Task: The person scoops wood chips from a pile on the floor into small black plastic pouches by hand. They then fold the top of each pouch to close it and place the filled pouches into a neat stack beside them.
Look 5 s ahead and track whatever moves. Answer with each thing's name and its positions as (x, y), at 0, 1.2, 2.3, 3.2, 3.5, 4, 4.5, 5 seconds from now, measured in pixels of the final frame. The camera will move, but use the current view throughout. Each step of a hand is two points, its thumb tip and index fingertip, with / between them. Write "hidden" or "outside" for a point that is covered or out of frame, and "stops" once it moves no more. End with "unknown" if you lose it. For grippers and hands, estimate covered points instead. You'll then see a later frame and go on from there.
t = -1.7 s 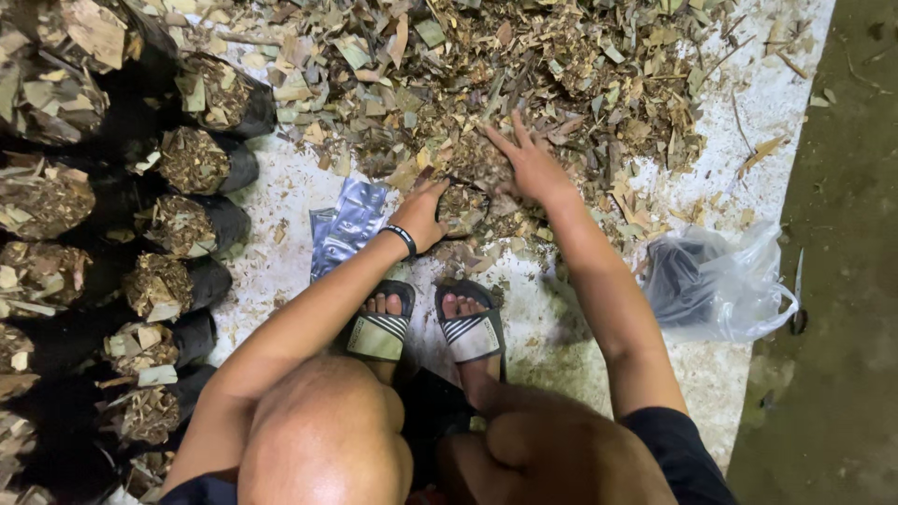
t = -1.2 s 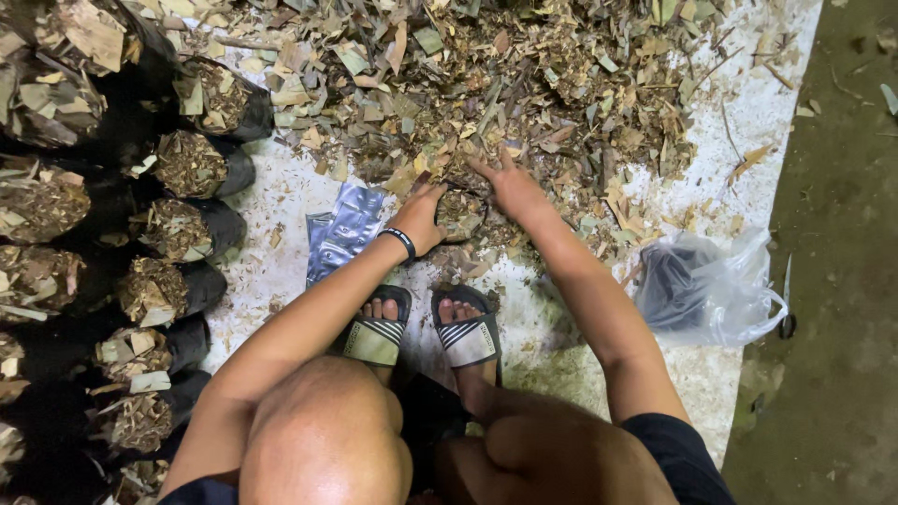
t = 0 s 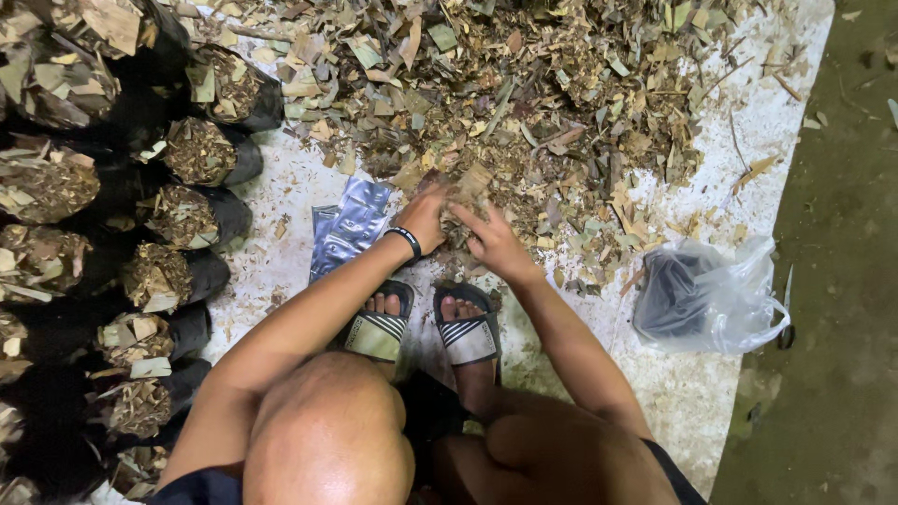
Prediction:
left hand: (442, 221)/(459, 187) (435, 220)/(457, 184) (435, 224)/(461, 184) (434, 225)/(456, 186) (436, 224)/(458, 182) (439, 219)/(460, 178) (432, 220)/(433, 188) (432, 217)/(420, 206)
right hand: (472, 239)/(455, 205) (470, 238)/(462, 228) (459, 246)/(441, 212) (467, 231)/(460, 194) (466, 215)/(474, 183) (452, 229)/(457, 200) (458, 229)/(456, 191) (459, 240)/(438, 214)

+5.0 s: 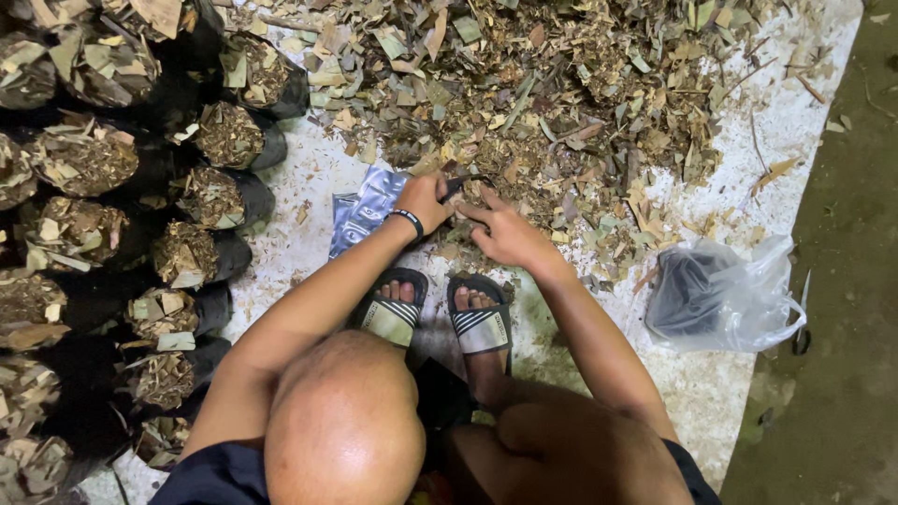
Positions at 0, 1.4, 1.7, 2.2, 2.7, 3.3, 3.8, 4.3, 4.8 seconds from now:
left hand: (449, 206)/(438, 194) (450, 196)/(449, 187) (451, 189)/(452, 186) (456, 199)/(455, 182) (453, 210)/(456, 184) (462, 222)/(440, 201) (465, 222)/(463, 178) (460, 196)/(456, 189) (465, 195)/(460, 193)
right hand: (476, 228)/(456, 201) (478, 224)/(475, 188) (462, 229)/(460, 200) (474, 231)/(459, 201) (479, 206)/(468, 187) (538, 210)/(551, 190) (504, 229)/(511, 216) (489, 225)/(501, 191) (468, 237)/(474, 200)

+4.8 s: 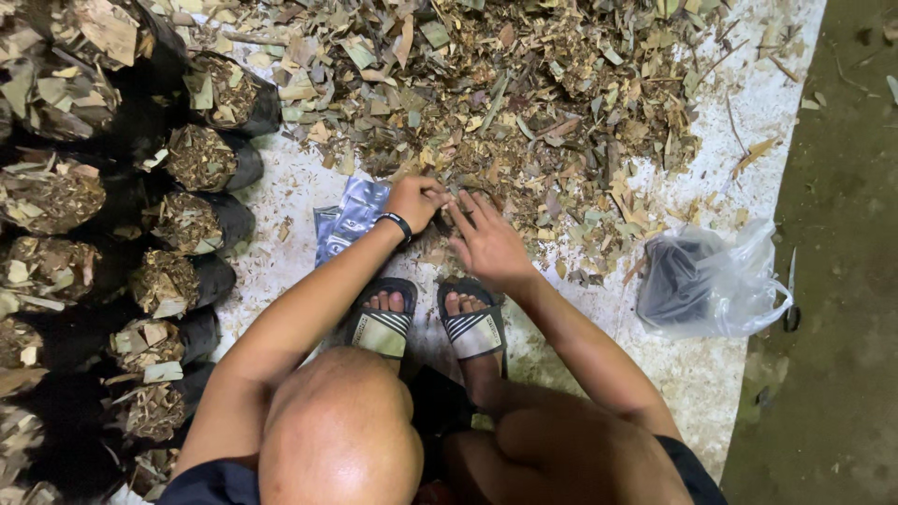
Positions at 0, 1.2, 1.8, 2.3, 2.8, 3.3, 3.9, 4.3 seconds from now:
left hand: (448, 197)/(443, 194) (447, 203)/(434, 206) (449, 218)/(450, 198) (463, 221)/(467, 208) (467, 223)/(453, 203) (457, 224)/(446, 198) (460, 230)/(455, 205) (461, 225)/(445, 195)
right hand: (452, 239)/(455, 201) (458, 253)/(452, 205) (491, 225)/(495, 201) (474, 242)/(476, 217) (483, 228)/(487, 206) (479, 228)/(481, 210) (472, 229)/(470, 209) (474, 228)/(482, 201)

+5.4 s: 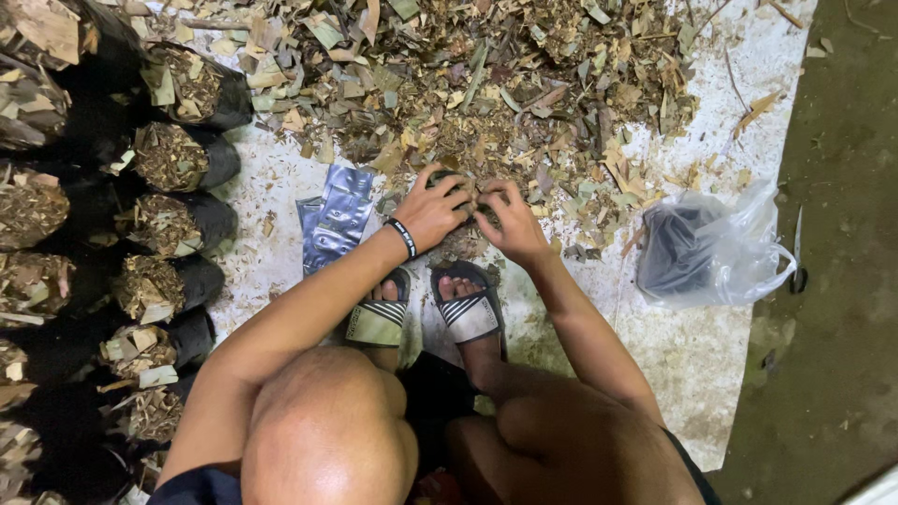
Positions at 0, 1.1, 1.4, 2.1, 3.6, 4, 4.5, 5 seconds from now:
small black plastic pouch with wood chips: (464, 205) (460, 205) (461, 206) (463, 207) (448, 209) (435, 210) (437, 208) (440, 204)
left hand: (455, 218)/(461, 214) (465, 210)/(454, 155) (466, 215)/(451, 153) (468, 206)/(434, 161) (429, 163)/(431, 156) (417, 202)/(412, 198) (425, 195)/(423, 188) (424, 189)/(429, 178)
right hand: (477, 219)/(482, 203) (480, 219)/(484, 221) (469, 224)/(470, 231) (483, 216)/(475, 186) (471, 209)/(466, 190) (445, 224)/(434, 194) (431, 246)/(428, 199) (429, 248)/(433, 202)

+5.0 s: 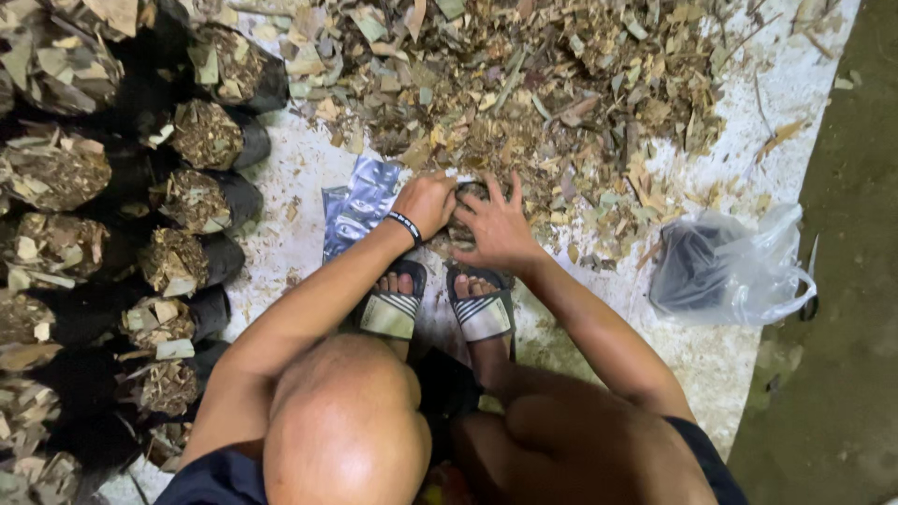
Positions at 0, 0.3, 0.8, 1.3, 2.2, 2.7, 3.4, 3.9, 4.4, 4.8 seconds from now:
small black plastic pouch with wood chips: (466, 212) (467, 215) (463, 214) (461, 217) (473, 226) (473, 224) (479, 225) (470, 225) stops
left hand: (451, 196)/(457, 185) (437, 190)/(442, 183) (445, 215)/(433, 216) (443, 221)/(429, 221) (456, 217)/(436, 227) (479, 206)/(481, 191) (481, 205)/(483, 203) (441, 190)/(437, 186) (454, 209)/(454, 202) (459, 203)/(459, 201)
right hand: (452, 253)/(459, 209) (455, 248)/(473, 196) (459, 252)/(455, 209) (446, 261)/(452, 211) (502, 218)/(500, 191) (480, 265)/(491, 232) (454, 254)/(484, 211) (471, 243)/(478, 219) (448, 260)/(458, 217) (444, 256)/(463, 213)

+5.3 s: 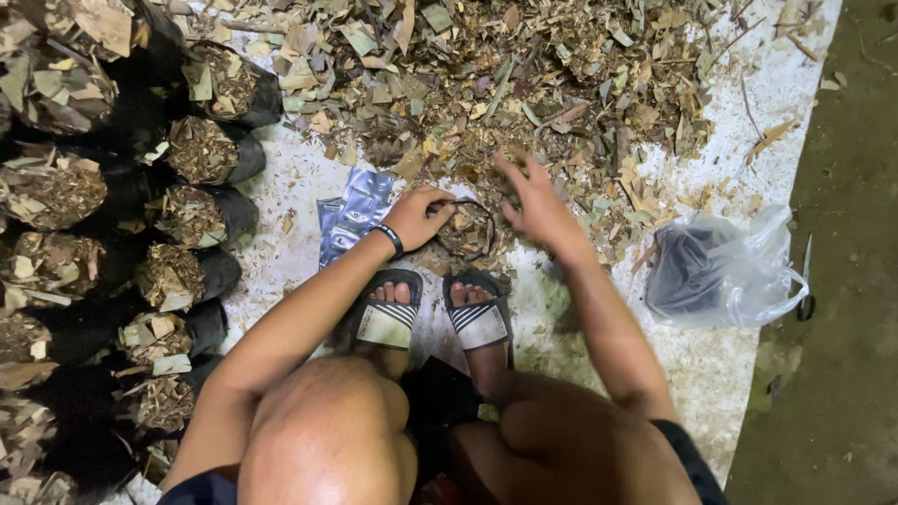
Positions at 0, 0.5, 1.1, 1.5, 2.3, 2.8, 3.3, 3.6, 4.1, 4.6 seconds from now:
small black plastic pouch with wood chips: (464, 229) (463, 207) (464, 200) (461, 203) (463, 208) (461, 215) stops
handful of wood chips: hidden (493, 158) (506, 164) (460, 192) hidden hidden hidden hidden hidden hidden
left hand: (452, 210)/(452, 202) (436, 188)/(436, 186) (437, 189)/(431, 189) (434, 198)/(440, 174) (443, 207)/(433, 173) (454, 238)/(459, 193) (446, 230)/(447, 206) (448, 223)/(452, 208) (457, 222)/(452, 176) (463, 245)/(476, 208)
right hand: (504, 205)/(495, 158) (502, 179)/(486, 154) (505, 176)/(503, 159) (478, 211)/(470, 167) (467, 244)/(499, 192) (458, 254)/(485, 197) (468, 247)/(489, 189) (455, 250)/(490, 188) stops

